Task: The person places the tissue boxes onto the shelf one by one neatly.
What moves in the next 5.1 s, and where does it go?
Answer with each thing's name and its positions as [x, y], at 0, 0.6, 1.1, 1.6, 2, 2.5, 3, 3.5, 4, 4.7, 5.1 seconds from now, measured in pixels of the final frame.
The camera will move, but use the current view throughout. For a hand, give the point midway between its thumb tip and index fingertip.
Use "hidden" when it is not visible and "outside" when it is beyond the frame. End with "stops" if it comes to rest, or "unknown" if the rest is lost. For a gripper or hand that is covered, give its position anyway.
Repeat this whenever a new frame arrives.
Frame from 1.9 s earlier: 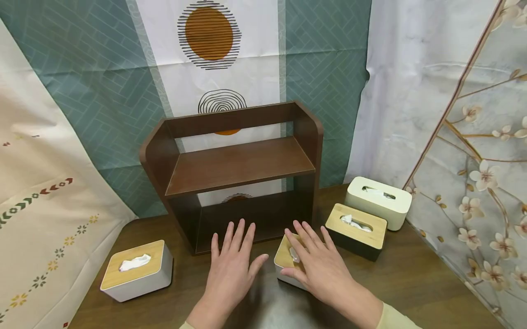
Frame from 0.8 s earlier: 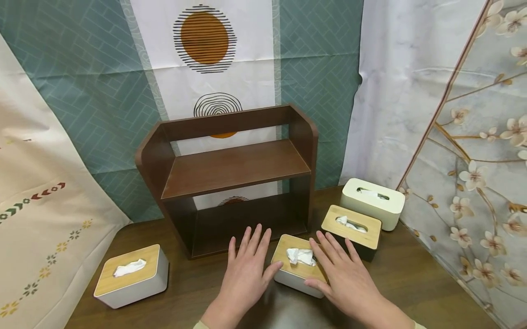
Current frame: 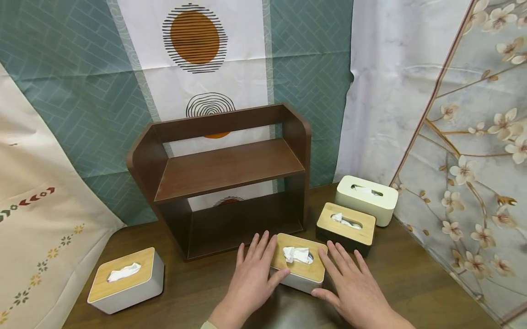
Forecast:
white tissue box with wooden lid: [298, 261] [298, 261] [298, 261] [299, 262] [298, 262] [294, 258] [284, 250] [276, 242] [270, 232] [268, 221] [267, 217]
left hand: [280, 254] [281, 258] [283, 261] [282, 261] [281, 261] [277, 258] [267, 252] [260, 245] [256, 235] [254, 225] [254, 220]
right hand: [313, 271] [312, 273] [312, 273] [311, 272] [305, 270] [301, 261] [292, 249] [285, 240] [280, 229] [277, 218] [275, 213]

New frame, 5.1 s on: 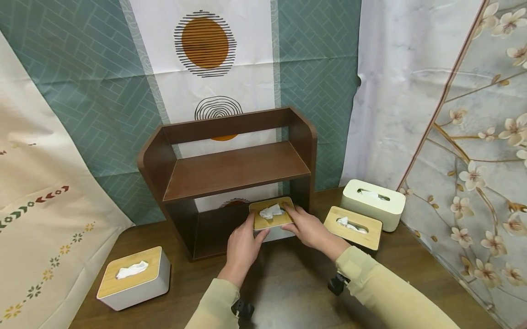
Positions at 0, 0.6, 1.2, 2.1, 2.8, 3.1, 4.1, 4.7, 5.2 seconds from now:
left hand: [260, 222] [260, 220] [261, 220] [253, 225] [240, 231] [235, 235] [197, 249] [176, 255] [153, 262]
right hand: [280, 216] [279, 214] [281, 214] [275, 222] [259, 231] unknown

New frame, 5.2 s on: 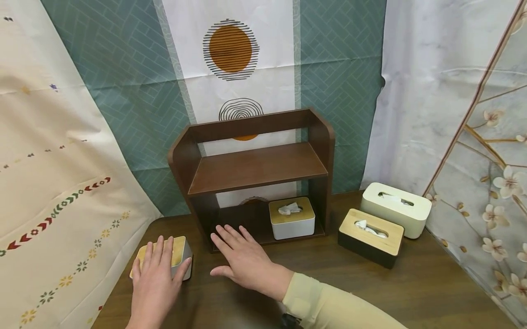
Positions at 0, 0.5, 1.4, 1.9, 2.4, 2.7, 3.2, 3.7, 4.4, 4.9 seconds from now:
white tissue box with wooden lid: [161, 261] [161, 261] [161, 261] [161, 261] [161, 261] [161, 261] [162, 263] [166, 266] [167, 268] [171, 272]
left hand: [178, 249] [160, 255] [140, 264] [140, 266] [140, 267] [142, 267] [143, 270] [148, 272] [150, 274] [153, 278]
right hand: [209, 254] [197, 261] [175, 274] [172, 277] [170, 276] [171, 277] [173, 279] [179, 273] [177, 275] [181, 275]

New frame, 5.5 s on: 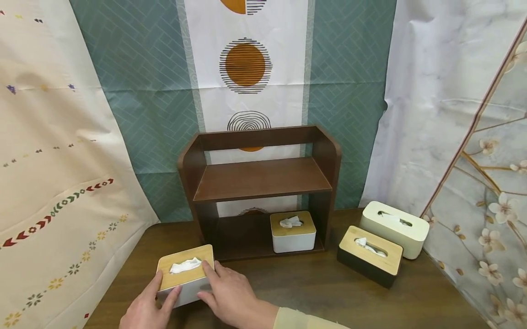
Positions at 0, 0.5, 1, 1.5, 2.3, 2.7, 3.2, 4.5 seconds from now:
white tissue box with wooden lid: [186, 275] [206, 272] [224, 262] [238, 250] [239, 236] stops
left hand: [164, 281] [187, 277] [204, 266] [218, 257] [226, 242] stops
right hand: [197, 279] [217, 277] [235, 266] [247, 254] [248, 239] stops

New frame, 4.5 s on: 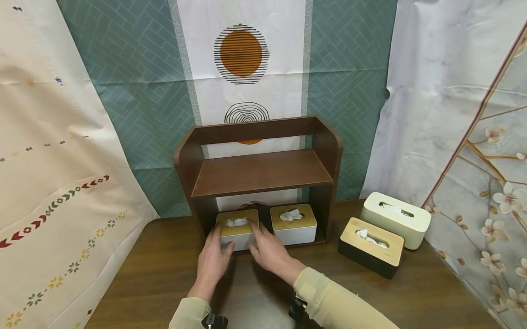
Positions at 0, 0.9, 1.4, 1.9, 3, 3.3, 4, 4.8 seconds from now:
left hand: [223, 235] [225, 237] [240, 238] [257, 241] [300, 248] [313, 249] [335, 247] [348, 247]
right hand: [247, 233] [255, 239] [273, 247] [294, 255] [341, 263] [354, 264] [377, 263] [389, 265]

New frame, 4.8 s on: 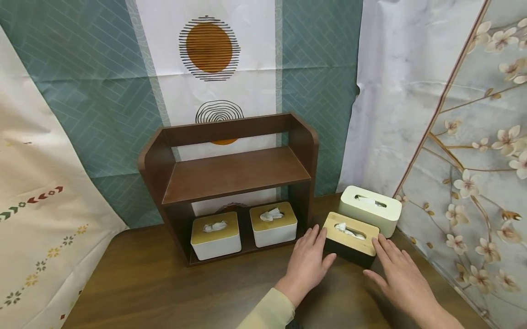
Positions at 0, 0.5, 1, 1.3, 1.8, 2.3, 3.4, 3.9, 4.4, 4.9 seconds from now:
right hand: [367, 257] [367, 256] [365, 254] [365, 254] [363, 253] [363, 254] [366, 250] [366, 248] [366, 249] [362, 247]

